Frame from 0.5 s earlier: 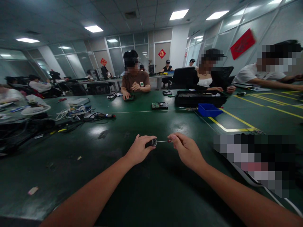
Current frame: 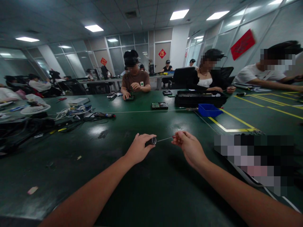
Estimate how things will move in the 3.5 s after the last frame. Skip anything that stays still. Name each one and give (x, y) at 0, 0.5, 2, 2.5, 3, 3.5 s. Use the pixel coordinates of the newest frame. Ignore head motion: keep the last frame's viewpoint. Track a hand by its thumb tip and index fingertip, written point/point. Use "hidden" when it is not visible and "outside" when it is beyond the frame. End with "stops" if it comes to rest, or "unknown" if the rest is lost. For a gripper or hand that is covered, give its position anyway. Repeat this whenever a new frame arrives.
black cylindrical connector housing: (151, 141) (151, 141) (151, 143) (152, 143) (146, 136) hidden
small round connector insert: (154, 141) (154, 141) (154, 142) (157, 143) (161, 149) (162, 149)
left hand: (153, 145)/(156, 136) (152, 144)/(157, 136) (153, 146)/(157, 136) (154, 147)/(157, 138) (149, 139)/(150, 131) (161, 151)/(161, 147)
right hand: (177, 130)/(175, 134) (172, 133)/(170, 136) (176, 132)/(174, 134) (174, 134)/(173, 136) (175, 133)/(173, 135) (176, 131)/(174, 134)

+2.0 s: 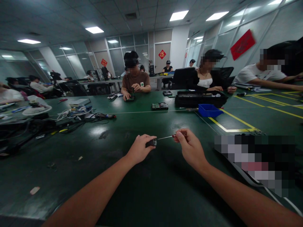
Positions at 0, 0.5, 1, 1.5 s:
black cylindrical connector housing: (152, 143) (152, 144) (147, 137) hidden
small round connector insert: (155, 143) (157, 144) (162, 150) (163, 150)
left hand: (153, 146)/(157, 137) (154, 147)/(157, 138) (150, 140)/(150, 131) (162, 152)/(162, 147)

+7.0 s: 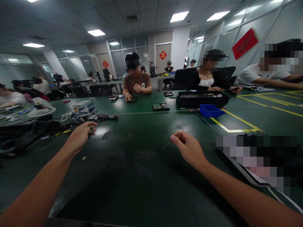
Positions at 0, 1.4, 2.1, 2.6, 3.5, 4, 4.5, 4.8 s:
black cylindrical connector housing: (91, 131) (153, 143) stops
left hand: (100, 128)/(104, 124) (156, 147)/(158, 141) stops
right hand: (172, 136)/(171, 139) (173, 137)/(171, 136) (172, 139)/(169, 139) (173, 138)/(169, 137) (178, 131)/(176, 136) (174, 134)/(172, 137) stops

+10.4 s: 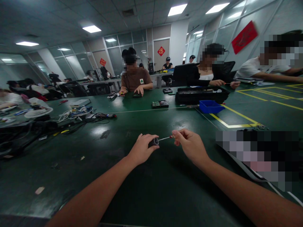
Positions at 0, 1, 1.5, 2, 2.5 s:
small red-handled screwdriver: (169, 137) (169, 140) (172, 137) (176, 130) (176, 129)
small round connector insert: (156, 141) (157, 143) (158, 143) (169, 148) (168, 148)
left hand: (158, 146)/(159, 138) (158, 148)/(160, 140) (155, 146)/(158, 137) (158, 144)/(159, 138) (171, 152)/(170, 147)
right hand: (173, 131)/(172, 137) (174, 133)/(171, 133) (179, 127)/(177, 132) (185, 123)/(182, 126) (185, 124)/(183, 126)

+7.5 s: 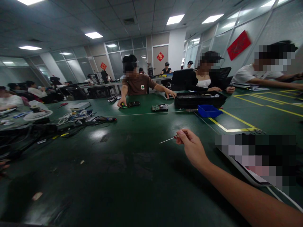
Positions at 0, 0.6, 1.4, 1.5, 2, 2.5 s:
small red-handled screwdriver: (171, 139) (170, 139) (170, 151) (170, 151) (169, 140) (170, 138)
right hand: (179, 131)/(176, 135) (176, 132)/(174, 136) (170, 138)/(172, 145) (172, 137)/(172, 143) (176, 135)/(173, 135) (178, 133)/(175, 134)

